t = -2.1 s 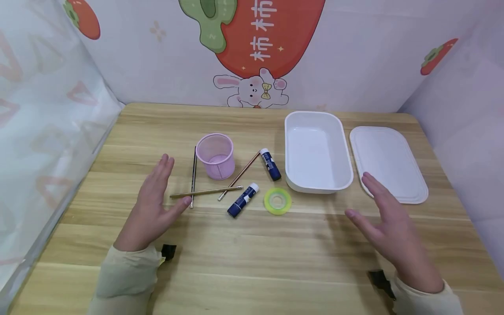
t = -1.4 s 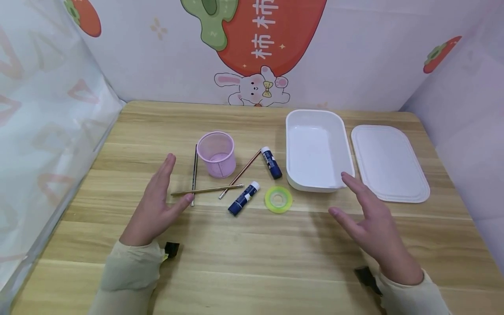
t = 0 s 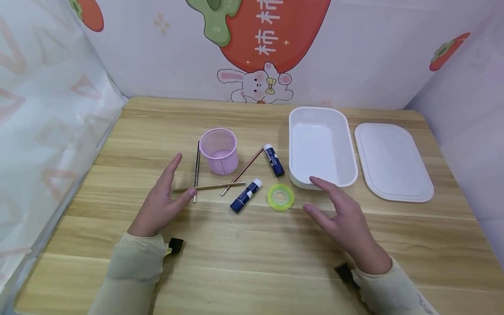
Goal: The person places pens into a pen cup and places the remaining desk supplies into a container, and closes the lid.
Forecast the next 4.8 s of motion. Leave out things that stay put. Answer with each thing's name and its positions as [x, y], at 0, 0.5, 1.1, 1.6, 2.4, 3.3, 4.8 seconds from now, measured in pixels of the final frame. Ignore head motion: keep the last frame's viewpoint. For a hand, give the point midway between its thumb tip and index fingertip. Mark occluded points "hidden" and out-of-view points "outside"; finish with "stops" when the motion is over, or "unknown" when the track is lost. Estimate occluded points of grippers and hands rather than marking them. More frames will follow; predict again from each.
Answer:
left hand: [187, 172] [185, 171] [182, 170] [177, 166] [182, 153] [187, 148] [205, 142]
right hand: [309, 195] [299, 195] [290, 196] [284, 196] [274, 194] [254, 196] [228, 190]

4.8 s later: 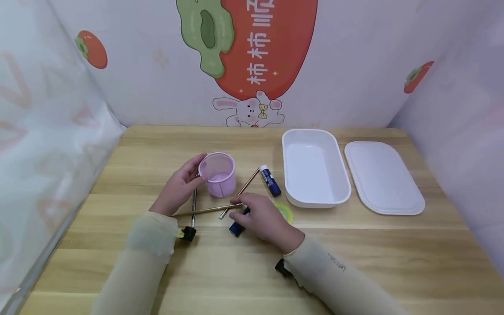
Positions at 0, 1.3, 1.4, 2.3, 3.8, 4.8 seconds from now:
gold pencil: [207, 211] [207, 212] [207, 212] [215, 209] [226, 169] [234, 151]
right hand: [229, 210] [216, 212] [218, 213] [229, 211] [237, 192] [231, 173]

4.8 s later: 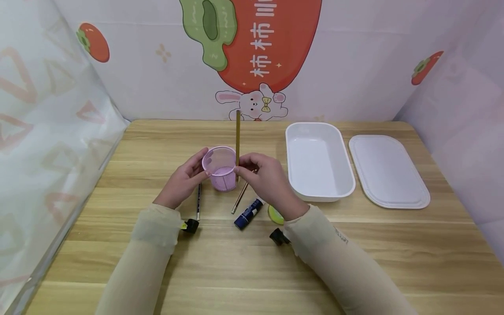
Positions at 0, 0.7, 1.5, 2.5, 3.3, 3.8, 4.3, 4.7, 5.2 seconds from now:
gold pencil: [238, 145] [236, 131] [233, 139] [232, 150] [232, 155] [234, 151] stops
right hand: [235, 167] [231, 151] [229, 155] [229, 156] [231, 153] [238, 156] [232, 172] [223, 185] [209, 200]

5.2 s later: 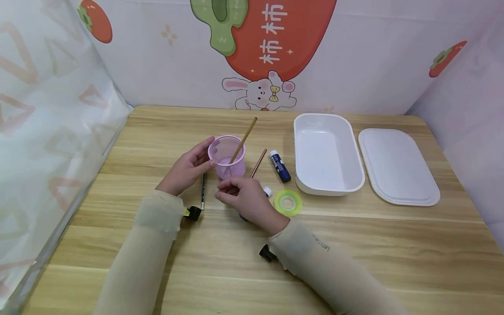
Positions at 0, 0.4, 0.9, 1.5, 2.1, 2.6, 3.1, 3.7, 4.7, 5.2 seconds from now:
dark blue pencil: [204, 179] [204, 179] [204, 179] [206, 180] [216, 181] [215, 181] [215, 180] [214, 186] [225, 196] [231, 202]
blue glue stick with white end: [266, 192] [266, 192] [266, 192] [253, 198] [256, 194] [260, 191] stops
right hand: [216, 193] [206, 200] [199, 204] [198, 207] [211, 207] [211, 202] [214, 203] [220, 203] unknown

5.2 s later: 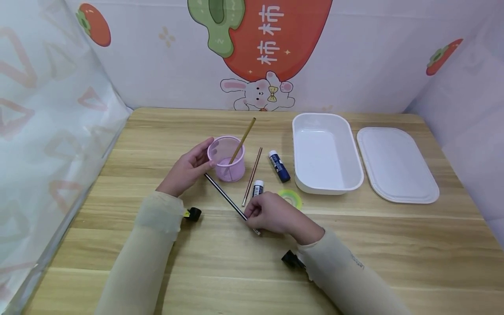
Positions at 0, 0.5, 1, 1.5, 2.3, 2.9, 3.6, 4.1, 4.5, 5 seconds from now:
dark blue pencil: [231, 202] [234, 194] [242, 168] [244, 142] [242, 127] [238, 130] [244, 129] [248, 147] [245, 154] [242, 155]
right hand: [247, 223] [249, 220] [244, 197] [237, 170] [234, 151] [236, 155] [236, 152] [234, 152] [235, 153] [241, 157]

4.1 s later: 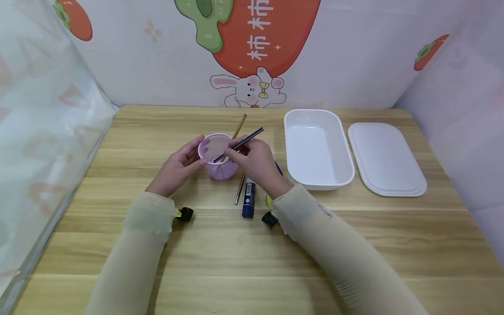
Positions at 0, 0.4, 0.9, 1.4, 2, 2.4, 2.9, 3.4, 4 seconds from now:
right hand: [225, 150] [226, 150] [232, 154] [237, 158] [240, 162] [241, 164] [240, 167] [242, 169] [242, 163]

